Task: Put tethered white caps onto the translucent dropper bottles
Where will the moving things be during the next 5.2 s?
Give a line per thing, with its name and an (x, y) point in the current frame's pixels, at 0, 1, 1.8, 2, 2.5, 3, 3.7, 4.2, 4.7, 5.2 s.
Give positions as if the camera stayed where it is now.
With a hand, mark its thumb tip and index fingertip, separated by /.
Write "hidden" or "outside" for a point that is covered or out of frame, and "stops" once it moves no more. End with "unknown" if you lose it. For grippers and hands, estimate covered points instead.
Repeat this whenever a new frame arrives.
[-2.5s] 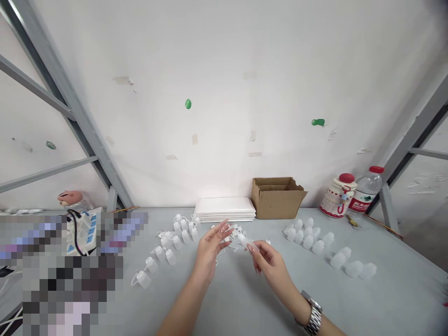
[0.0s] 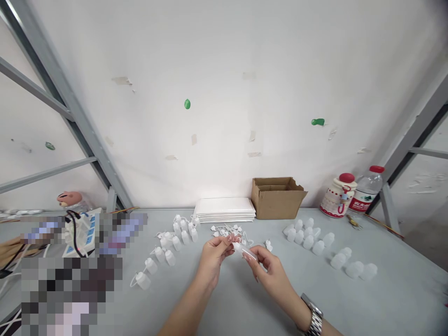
translucent dropper bottle with white cap: (242, 249) (209, 251) (179, 257) stops
translucent dropper bottle: (299, 237) (299, 237) (299, 237) (299, 237) (299, 237) (302, 239) (240, 261) (239, 252) (243, 250) (244, 249)
white plastic tether strap: hidden hidden hidden hidden hidden (220, 259) (225, 239) (228, 241) (236, 239) (235, 240)
left hand: (232, 234)/(235, 240) (251, 285)/(256, 271) (211, 252)/(205, 241) (228, 239)/(230, 231) (225, 251)/(227, 243) (215, 265)/(216, 264) (228, 234)/(222, 238) (236, 243)/(230, 240) (241, 244)/(237, 238) (238, 242)/(242, 239)
right hand: (245, 253)/(247, 264) (206, 262)/(215, 261) (215, 253)/(211, 251) (266, 257)/(260, 252) (304, 233)/(304, 226) (303, 230)/(304, 234) (240, 265)/(234, 259) (236, 256)/(237, 263) (238, 252)/(239, 257) (239, 252)/(237, 253)

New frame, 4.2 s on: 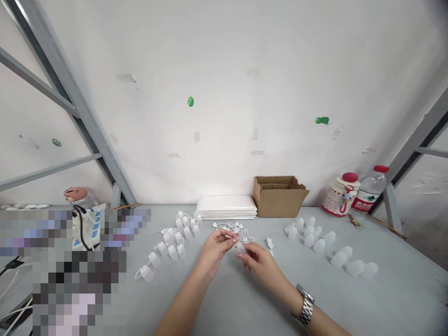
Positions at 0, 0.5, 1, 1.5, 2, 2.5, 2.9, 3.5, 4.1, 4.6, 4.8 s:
white plastic tether strap: (230, 237) (238, 236) (237, 237) (240, 237) (240, 239) (237, 237) (237, 237) (238, 232) (238, 227) stops
left hand: (238, 239)/(232, 236) (242, 241)/(239, 235) (239, 239)/(244, 236) (242, 243)/(243, 233) (239, 245)/(248, 240) (240, 236)/(245, 236) (243, 239)/(250, 241) (241, 235)/(248, 234) (236, 234)/(245, 228) (236, 239)/(245, 232) (237, 240)/(247, 234)
right hand: (238, 252)/(238, 259) (240, 248)/(241, 253) (240, 249)/(238, 250) (242, 248)/(241, 258) (247, 254)/(242, 263) (249, 248)/(245, 250) (250, 245)/(245, 251) (244, 247)/(240, 255) (249, 245)/(240, 256) (248, 250)/(240, 256) (248, 250)/(240, 257)

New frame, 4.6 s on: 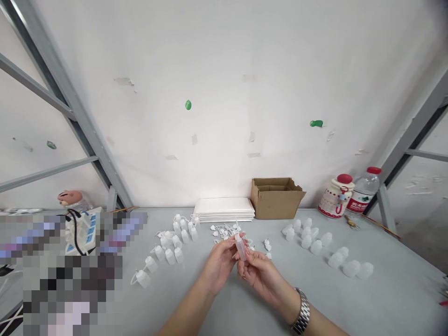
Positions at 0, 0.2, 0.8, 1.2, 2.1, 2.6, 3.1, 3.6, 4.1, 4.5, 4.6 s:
translucent dropper bottle: (241, 248) (241, 248) (241, 249) (242, 248) (243, 247) (241, 246) (261, 228) (253, 232) (248, 237) (243, 243) (238, 247)
white plastic tether strap: (237, 231) (238, 231) (236, 233) (236, 234) (235, 237) (236, 237) (262, 209) (254, 216) (246, 223) (239, 229) (232, 231)
small white cap: hidden hidden hidden hidden hidden hidden hidden hidden (222, 241) (230, 231) (231, 235)
left hand: (233, 241)/(243, 234) (235, 242)/(245, 235) (234, 242)/(245, 239) (238, 242)/(248, 237) (240, 244)/(242, 233) (241, 246)/(245, 232) (232, 245)/(233, 240) (220, 243)/(230, 238) (219, 242)/(223, 239) (228, 231)/(229, 228) (233, 233)/(234, 233)
right hand: (246, 252)/(238, 258) (245, 252)/(238, 259) (246, 252)/(238, 260) (246, 251)/(243, 263) (246, 251)/(241, 246) (245, 251)/(241, 243) (262, 234)/(259, 229) (253, 239)/(250, 235) (249, 243)/(244, 241) (243, 249)/(241, 246) (239, 253)/(239, 251)

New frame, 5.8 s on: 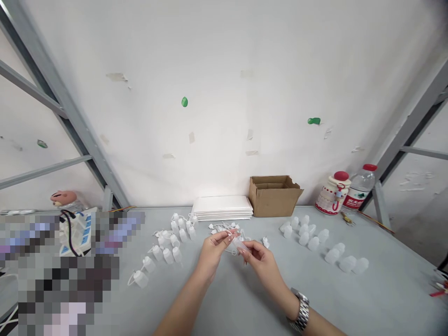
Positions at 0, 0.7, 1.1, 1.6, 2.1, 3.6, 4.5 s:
white plastic tether strap: (234, 239) (233, 247) (232, 252) (233, 251) (231, 249) (223, 244) (224, 240)
left hand: (235, 235)/(237, 232) (235, 236)/(235, 228) (236, 237)/(236, 234) (235, 238)/(233, 237) (234, 236)/(233, 235) (219, 227)/(217, 218) (226, 230)/(229, 230)
right hand: (240, 248)/(239, 249) (246, 240)/(239, 249) (246, 239)/(244, 262) (244, 244)/(242, 259) (244, 243)/(237, 254) (237, 250)/(235, 258) (241, 249)/(237, 258)

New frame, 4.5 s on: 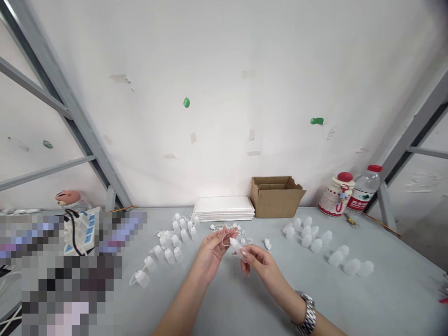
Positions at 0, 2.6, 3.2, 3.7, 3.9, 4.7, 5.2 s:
translucent dropper bottle: (239, 249) (190, 249) stops
translucent dropper bottle: (290, 233) (290, 233) (290, 233) (244, 252) (241, 252) (240, 246) (240, 245)
small white cap: (233, 242) (189, 243) stops
white plastic tether strap: hidden hidden (233, 252) (231, 250) (229, 240) (233, 237) (235, 234)
left hand: (228, 231)/(230, 231) (246, 255)/(251, 240) (230, 246)/(231, 249) (229, 248)/(231, 250) (229, 238)/(229, 240) (235, 238)/(234, 236) (237, 237)/(237, 238)
right hand: (242, 250)/(238, 259) (236, 242)/(230, 232) (290, 230)/(292, 233) (244, 251)/(243, 253) (242, 255)/(238, 252) (237, 248)/(238, 252) (238, 247)/(240, 249)

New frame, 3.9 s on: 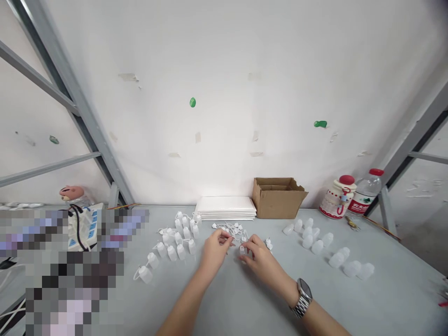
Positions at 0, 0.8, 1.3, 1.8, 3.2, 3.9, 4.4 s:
white plastic tether strap: (231, 239) (236, 236) (238, 233) (244, 235) (244, 229) stops
left hand: (231, 237)/(231, 239) (237, 236)/(237, 235) (240, 236)/(240, 237) (237, 239)/(240, 230) (242, 241)/(251, 238) (241, 244)/(253, 243) (242, 243)/(257, 245)
right hand: (244, 254)/(240, 251) (240, 247)/(241, 250) (240, 246)/(242, 248) (242, 245)/(242, 246) (242, 246)/(241, 253) (246, 253)/(244, 261) (249, 256)/(245, 263)

